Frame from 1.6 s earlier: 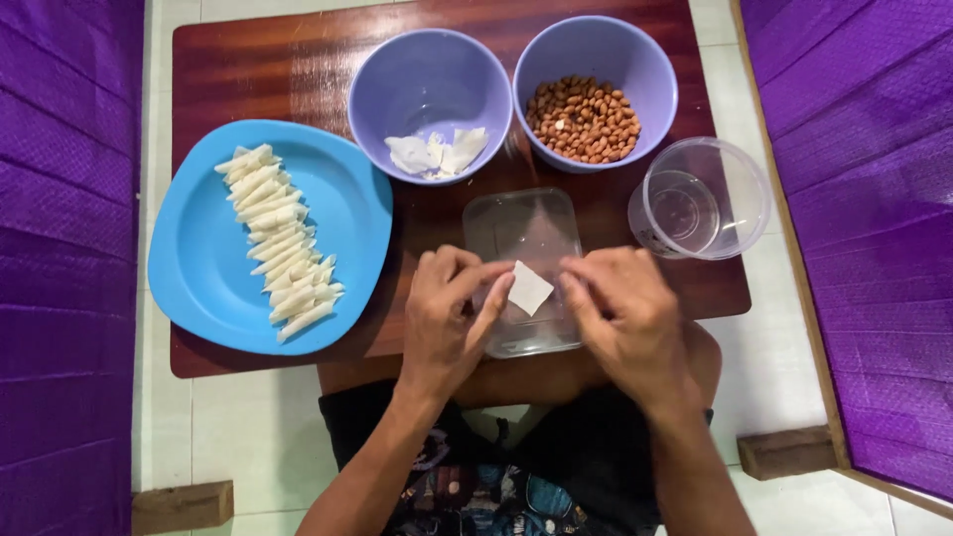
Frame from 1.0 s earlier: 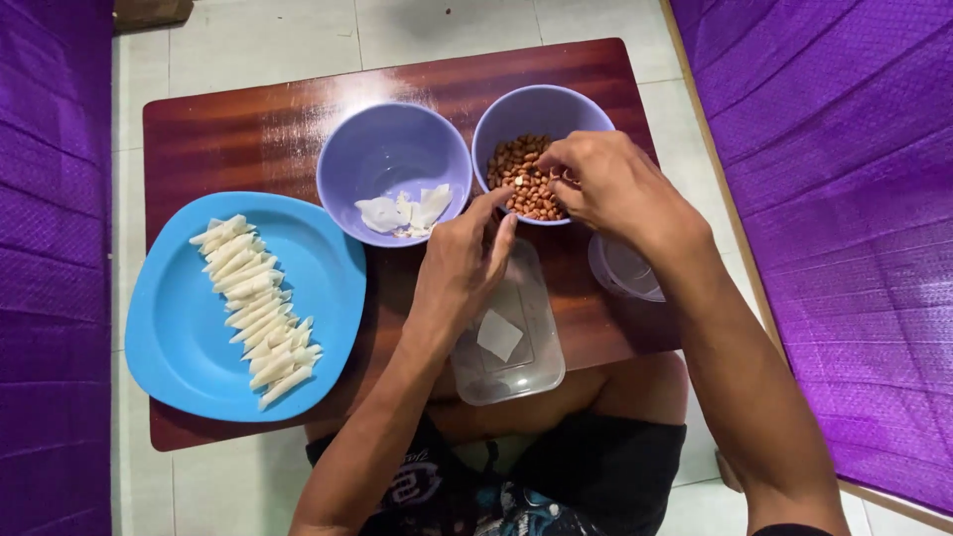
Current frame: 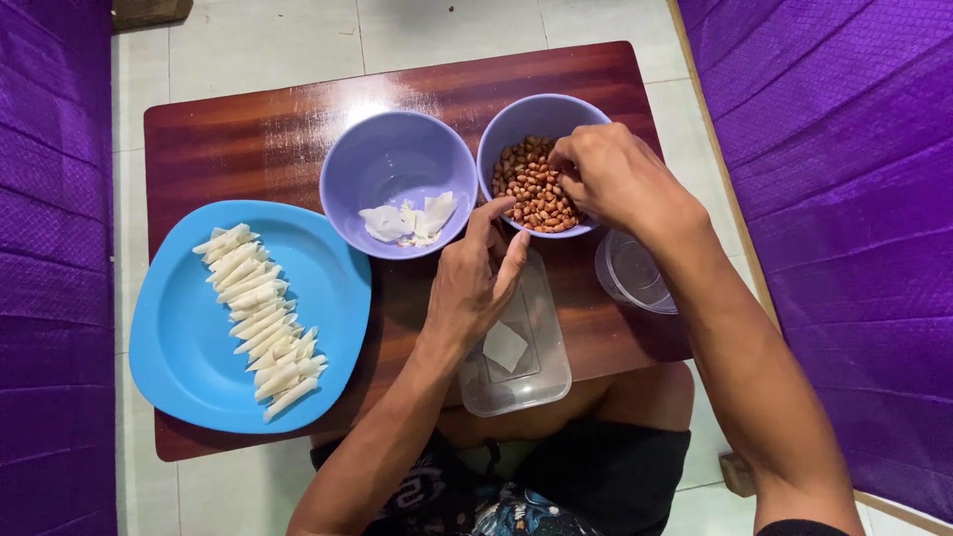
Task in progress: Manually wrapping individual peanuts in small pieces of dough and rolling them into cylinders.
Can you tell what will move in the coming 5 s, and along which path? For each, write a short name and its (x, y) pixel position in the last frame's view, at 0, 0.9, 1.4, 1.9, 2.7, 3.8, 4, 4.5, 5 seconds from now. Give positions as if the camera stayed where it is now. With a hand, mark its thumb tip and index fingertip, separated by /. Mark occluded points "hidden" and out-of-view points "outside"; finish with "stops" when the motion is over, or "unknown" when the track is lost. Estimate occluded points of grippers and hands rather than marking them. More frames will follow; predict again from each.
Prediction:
small white dough wrapper: (505, 347) (505, 347) (502, 343) (502, 350) (496, 350) (493, 352) (492, 350) (489, 348) (484, 345)
left hand: (521, 237)/(512, 200) (524, 293)/(524, 280) (497, 357)/(499, 354) (497, 358)/(499, 333) (495, 357)/(497, 352) (493, 360)/(493, 355) (492, 358)/(491, 352) stops
right hand: (568, 179)/(562, 179) (559, 326)/(539, 302) (521, 361)/(514, 362) (521, 362)/(513, 361) (514, 358)/(507, 341) (508, 364)/(498, 362) (506, 361)/(497, 356) (503, 358)/(502, 356) (497, 348)/(501, 350)

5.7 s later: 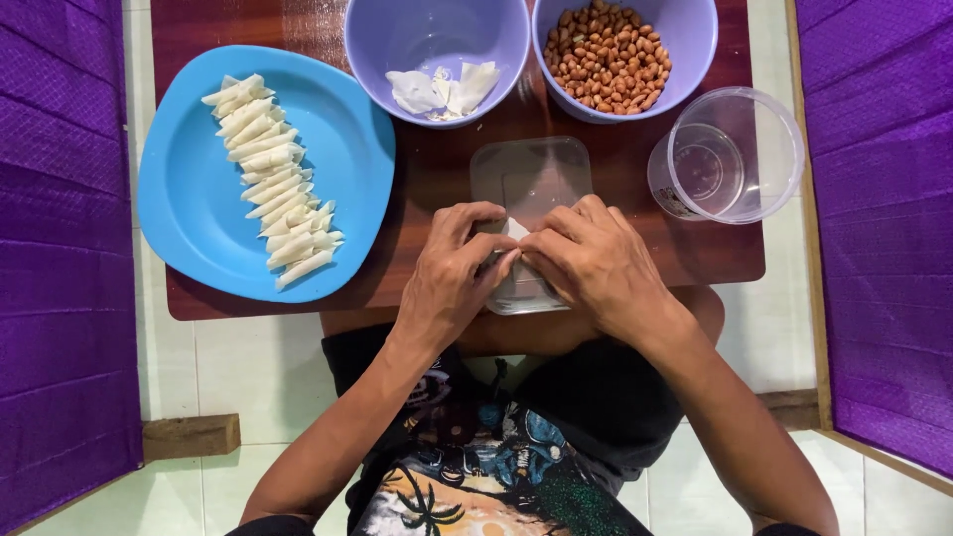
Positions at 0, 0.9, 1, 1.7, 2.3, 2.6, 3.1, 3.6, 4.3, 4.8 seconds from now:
small white dough wrapper: (515, 232) (511, 226) (510, 225) (527, 220) (524, 233) (522, 242) (521, 243) (515, 260) (511, 240) (560, 215)
left hand: (514, 249)/(511, 246) (511, 239)/(507, 236) (509, 238)/(508, 236) (528, 234)/(529, 225) (525, 237)/(515, 224) (524, 244)/(525, 236) (525, 245)/(513, 235) (536, 267)/(514, 237) (520, 250)/(519, 237) (569, 225)/(564, 219)
right hand: (529, 245)/(537, 249) (524, 234)/(526, 239) (524, 232)/(524, 234) (539, 223)/(532, 221) (532, 238)/(519, 236) (530, 245)/(534, 236) (529, 247)/(520, 240) (529, 261)/(506, 256) (521, 247)/(516, 259) (681, 197)/(688, 195)

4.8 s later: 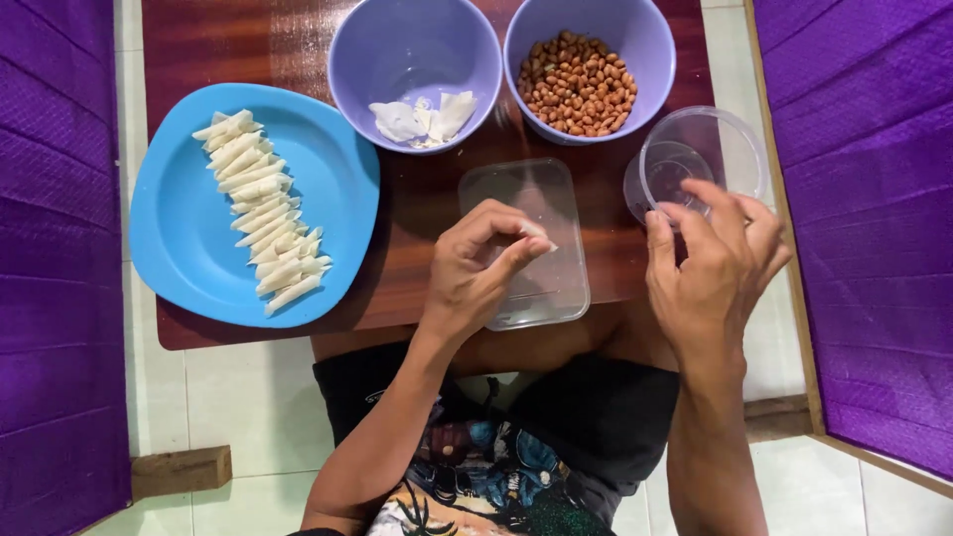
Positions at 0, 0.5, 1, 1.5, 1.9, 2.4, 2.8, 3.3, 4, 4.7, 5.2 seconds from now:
small white dough wrapper: (538, 238) (552, 241) (544, 256) (524, 278) (506, 284) (516, 255) (506, 247) (460, 263) (246, 237) hidden hidden
left hand: (547, 247)/(542, 241) (565, 259)/(561, 256) (557, 263)/(554, 259) (538, 291)/(526, 259) (502, 289)/(501, 281) (513, 284)/(513, 279) (483, 265)/(481, 243) (454, 265)/(455, 248) (157, 243)/(173, 224) (171, 238)/(167, 192) (175, 236)/(170, 191)
right hand: (653, 218)/(659, 215) (573, 269)/(559, 233) (581, 258)/(566, 244) (538, 288)/(527, 278) (513, 296)/(499, 296) (523, 254)/(508, 258) (510, 244)/(497, 251) (460, 265)/(456, 268) (244, 231)/(244, 239) (216, 183)/(223, 186) (210, 183)/(225, 189)

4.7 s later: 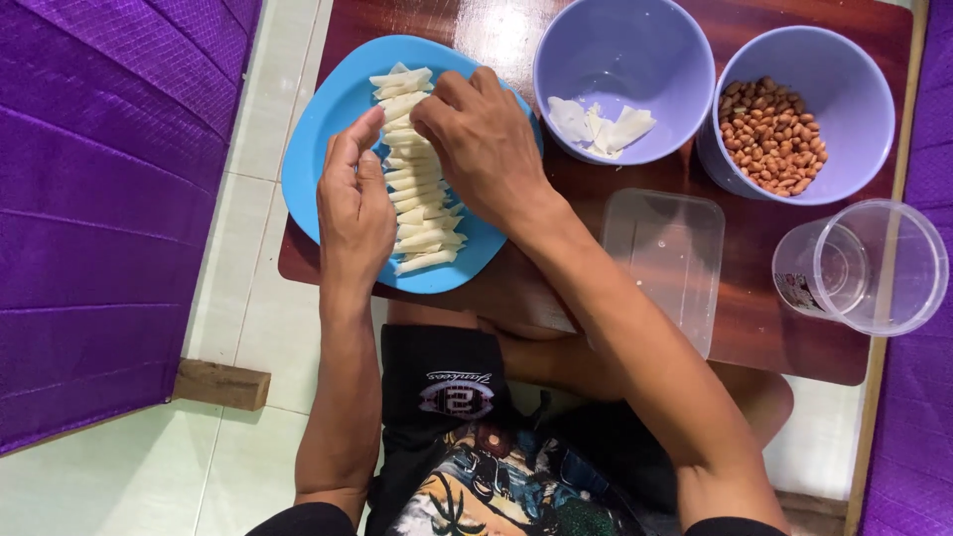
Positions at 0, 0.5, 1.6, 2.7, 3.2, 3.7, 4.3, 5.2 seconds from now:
small white dough wrapper: hidden hidden hidden hidden hidden hidden (704, 147) (687, 266)
purple bowl of dough wrappers: (624, 80) (624, 80) (624, 80) (624, 80) (638, 104) (635, 121) (636, 104) (642, 96)
left hand: (368, 159)/(379, 111) (372, 158)/(382, 112) (648, 281)/(685, 265) (643, 264)/(672, 212) (601, 177)/(558, 110) (600, 202)/(559, 128) (605, 164)/(562, 97) (687, 260)/(694, 248)
right hand: (423, 118)/(429, 124) (413, 115)/(422, 126) (716, 286)/(709, 268) (671, 305)/(671, 282) (670, 213)/(658, 200) (667, 140)/(669, 141) (723, 158)/(713, 131) (707, 260)/(698, 263)

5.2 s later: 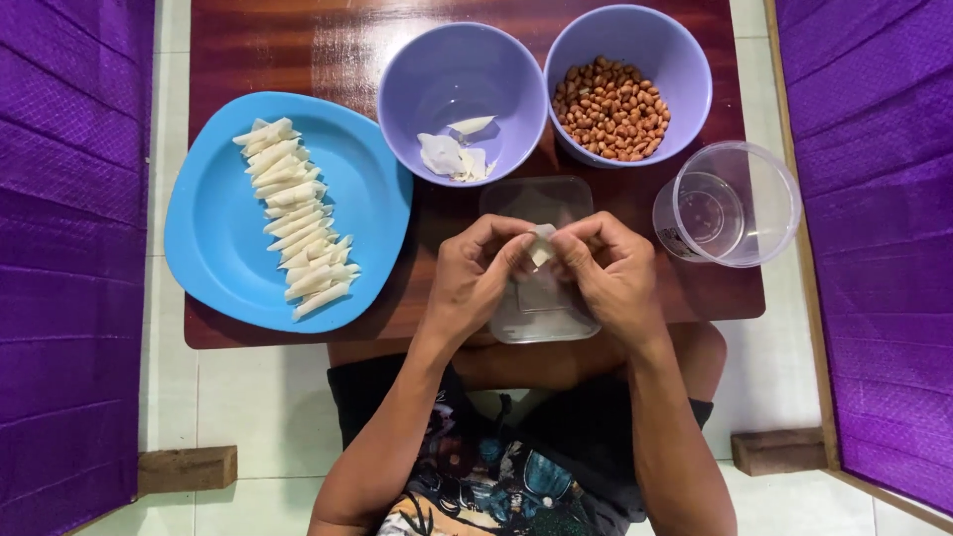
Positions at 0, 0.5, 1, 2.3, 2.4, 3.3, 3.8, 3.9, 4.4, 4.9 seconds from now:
small white dough wrapper: (541, 246) (543, 258) (542, 259) (532, 265) (538, 274) (551, 269) (552, 245) (551, 242) (552, 246) (542, 257)
left hand: (533, 241)/(539, 229) (544, 246)/(549, 238) (541, 247)/(549, 240) (549, 261)/(550, 243) (549, 258)/(553, 253) (549, 256)/(556, 251) (544, 248)/(545, 243) stops
right hand: (556, 236)/(554, 241) (555, 248)/(550, 250) (552, 252)/(549, 239) (547, 278)/(551, 208) (547, 277)/(549, 210) (553, 253)/(548, 245) (564, 243)/(565, 251) (557, 249)/(562, 250) (564, 245)/(563, 249) (555, 273)/(553, 271)

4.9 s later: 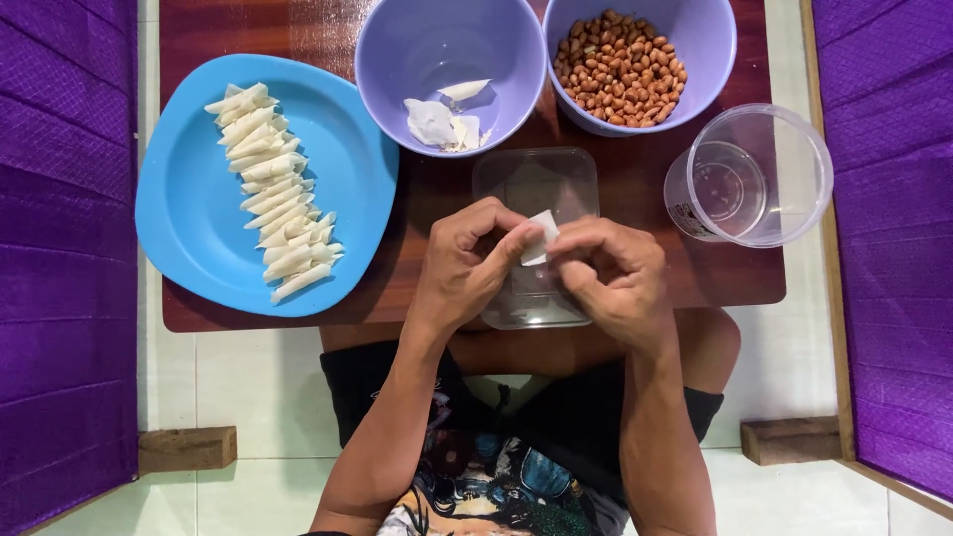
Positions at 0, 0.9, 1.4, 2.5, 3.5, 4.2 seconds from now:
small white dough wrapper: (538, 238) (537, 259) (533, 247) (537, 257) (533, 258) (528, 255)
left hand: (539, 229)/(543, 229) (550, 237)/(552, 234) (542, 229)/(547, 226) (534, 234)/(552, 191) (525, 235)/(531, 179) (505, 249)/(516, 273)
right hand: (552, 255)/(549, 253) (552, 248)/(561, 229) (540, 257)/(547, 215) (556, 256)/(566, 198) (554, 246)/(561, 189) (540, 247)/(545, 200)

